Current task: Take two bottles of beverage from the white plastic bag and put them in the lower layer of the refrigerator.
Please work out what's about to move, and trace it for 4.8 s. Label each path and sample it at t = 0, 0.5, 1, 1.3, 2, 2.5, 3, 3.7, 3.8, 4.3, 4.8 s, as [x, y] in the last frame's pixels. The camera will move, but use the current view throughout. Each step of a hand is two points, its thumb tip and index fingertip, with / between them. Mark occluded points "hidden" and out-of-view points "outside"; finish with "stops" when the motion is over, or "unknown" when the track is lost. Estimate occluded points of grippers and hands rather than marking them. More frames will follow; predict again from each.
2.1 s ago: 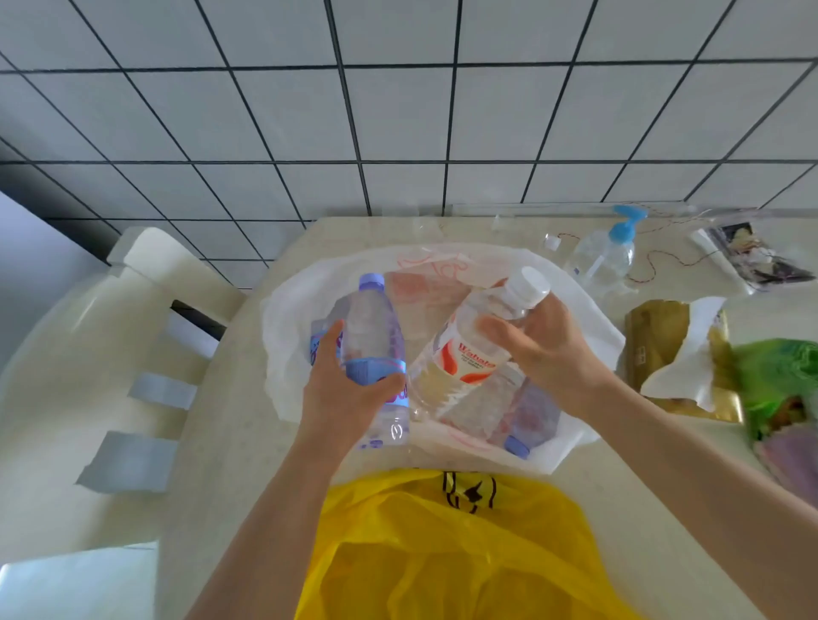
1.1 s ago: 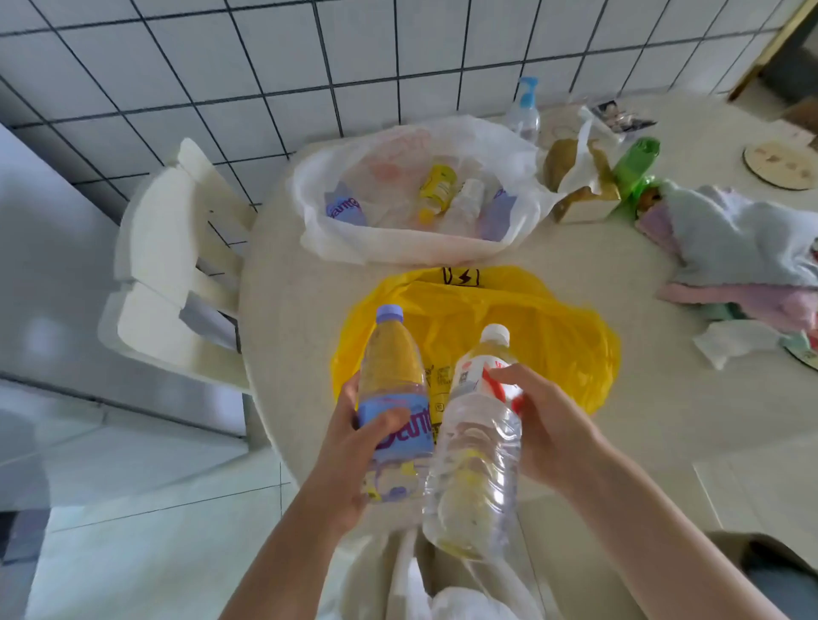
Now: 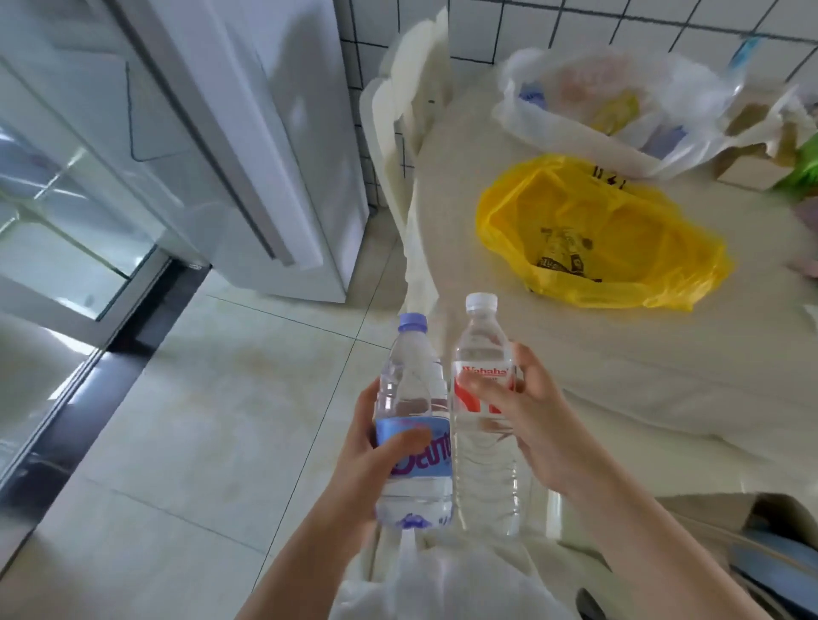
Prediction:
blue-capped Ganten water bottle: [413, 428] [83, 495] outside outside outside outside outside outside outside outside outside
Wahaha water bottle with red and white label: [486, 417] [174, 464] [1, 409] [1, 280] [38, 103] outside outside outside outside outside outside
left hand: [433, 445]/[411, 387] [99, 487]/[107, 446] outside outside outside outside outside outside outside outside outside
right hand: [457, 373]/[475, 345] [139, 440]/[178, 384] outside/[16, 337] outside/[9, 227] [19, 96]/[54, 64] outside outside outside outside outside outside

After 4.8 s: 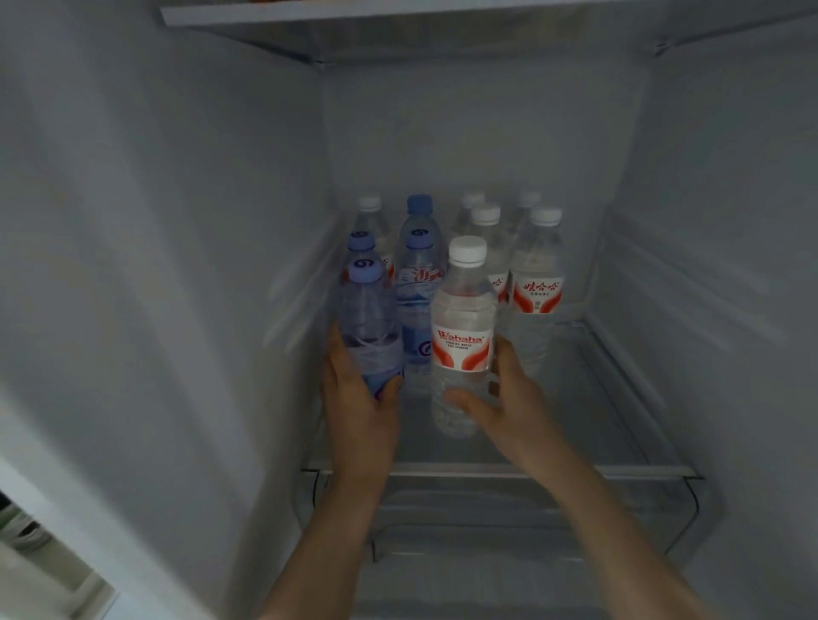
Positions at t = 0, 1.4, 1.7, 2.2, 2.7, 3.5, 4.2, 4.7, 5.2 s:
Wahaha water bottle with red and white label: [463, 340] [423, 312] [423, 312] hidden hidden hidden hidden hidden hidden
left hand: [400, 372]/[343, 322] [408, 536]/[408, 500] outside unknown
right hand: [445, 393]/[472, 337] [482, 565]/[494, 505] outside unknown

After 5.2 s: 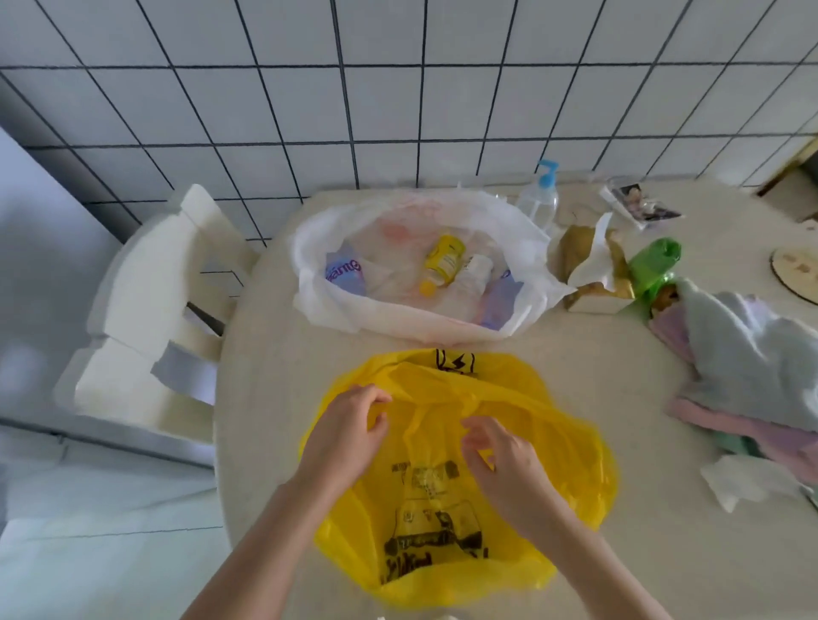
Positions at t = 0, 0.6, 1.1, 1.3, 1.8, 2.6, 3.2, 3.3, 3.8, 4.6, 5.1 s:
blue-capped water bottle with colorful label: [344, 270] [344, 270] [344, 265] [347, 264] [381, 270] [424, 314] outside outside outside hidden hidden
yellow 100C drink bottle: [444, 260] [444, 260] [437, 258] [435, 257] [445, 256] [538, 308] outside outside outside outside hidden
left hand: [385, 413]/[390, 401] [374, 284]/[355, 265] [367, 279]/[331, 245] [366, 282]/[336, 243] [399, 289]/[364, 248] [453, 325]/[419, 298] outside/[367, 570] outside/[356, 619] outside unknown
right hand: [463, 439]/[456, 419] [480, 282]/[459, 260] [445, 254]/[440, 261] [442, 257]/[433, 255] [447, 275]/[436, 235] [527, 329]/[528, 294] outside/[461, 608] outside outside outside unknown

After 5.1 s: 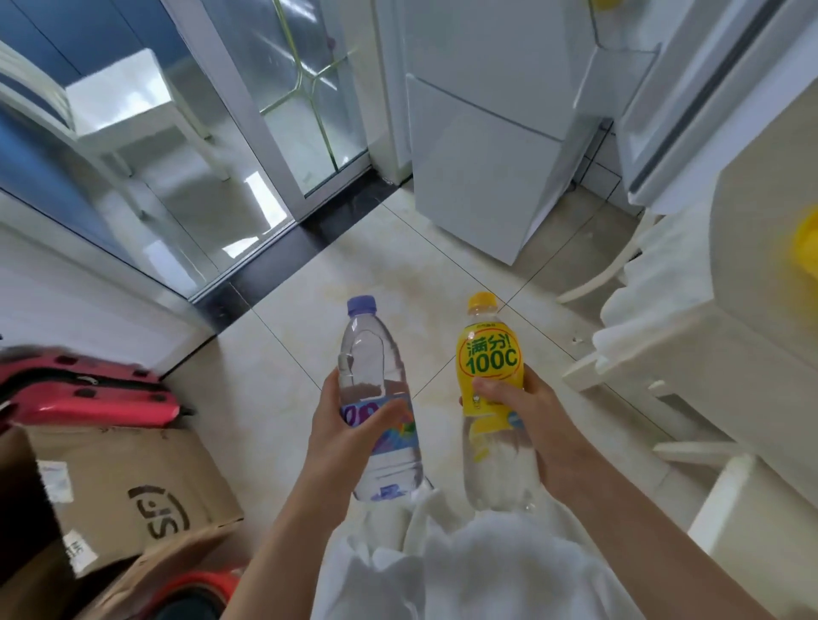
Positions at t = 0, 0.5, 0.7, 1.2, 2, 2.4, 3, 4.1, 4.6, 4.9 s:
blue-capped water bottle with colorful label: [377, 401] [327, 247] [336, 158] [343, 14] outside outside outside outside outside outside
yellow 100C drink bottle: [493, 403] [401, 228] [396, 129] outside outside outside outside outside outside outside
left hand: [402, 403]/[370, 371] [361, 281]/[337, 257] [365, 203]/[342, 183] [370, 70]/[354, 54] outside outside outside outside outside outside
right hand: [472, 386]/[474, 367] [405, 261]/[421, 249] [395, 177]/[413, 169] [404, 38]/[422, 36] outside outside outside outside outside outside

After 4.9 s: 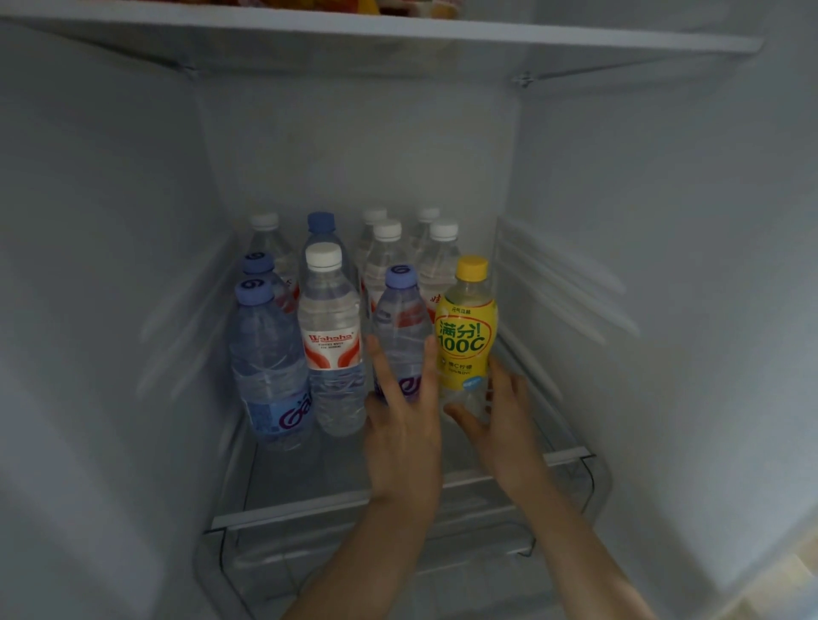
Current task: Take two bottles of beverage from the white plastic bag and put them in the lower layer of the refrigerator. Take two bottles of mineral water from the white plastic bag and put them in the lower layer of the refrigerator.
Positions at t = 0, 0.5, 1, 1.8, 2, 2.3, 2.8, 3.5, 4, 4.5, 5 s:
blue-capped water bottle with colorful label: [403, 345] [405, 344] [399, 386] hidden hidden hidden hidden hidden hidden hidden hidden
yellow 100C drink bottle: [467, 339] [466, 333] [467, 378] hidden hidden hidden hidden hidden hidden hidden hidden
left hand: [402, 394]/[421, 339] [447, 460]/[422, 375] outside/[430, 590] unknown
right hand: [443, 406]/[475, 351] [451, 403]/[487, 354] outside/[535, 563] unknown

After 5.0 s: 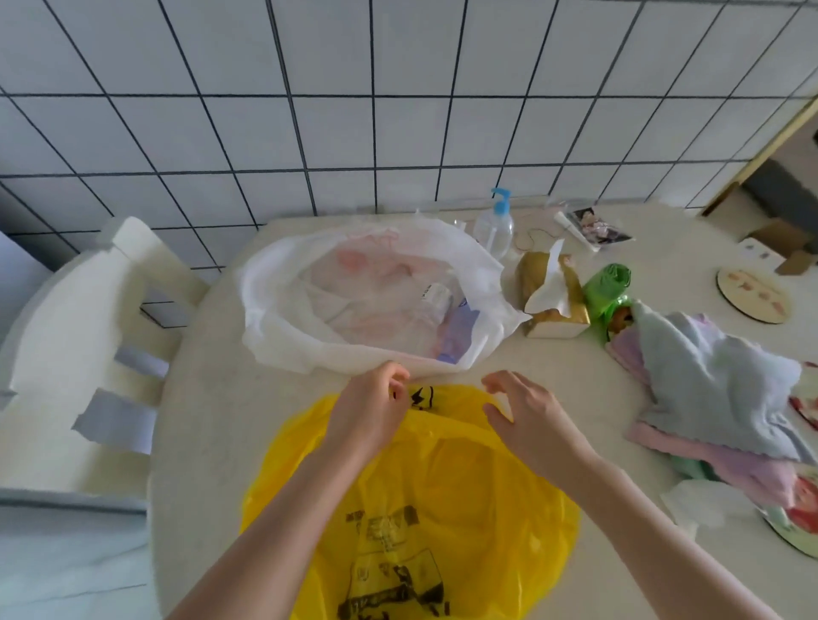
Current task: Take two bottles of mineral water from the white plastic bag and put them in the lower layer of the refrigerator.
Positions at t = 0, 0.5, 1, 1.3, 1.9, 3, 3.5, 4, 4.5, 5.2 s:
clear water bottle with white label: [429, 313] [429, 313] [432, 309] [423, 311] [400, 259] outside outside hidden hidden hidden
blue-capped water bottle with barcode label: [458, 331] [458, 331] [457, 338] [458, 333] [463, 271] outside outside hidden hidden hidden
left hand: [401, 383]/[407, 375] [424, 322]/[421, 304] [436, 323]/[416, 291] [429, 323]/[409, 297] [422, 277]/[389, 249] outside outside unknown
right hand: [485, 401]/[481, 383] [484, 334]/[466, 316] [487, 347]/[455, 322] [482, 343]/[455, 317] [446, 302]/[459, 253] outside outside unknown

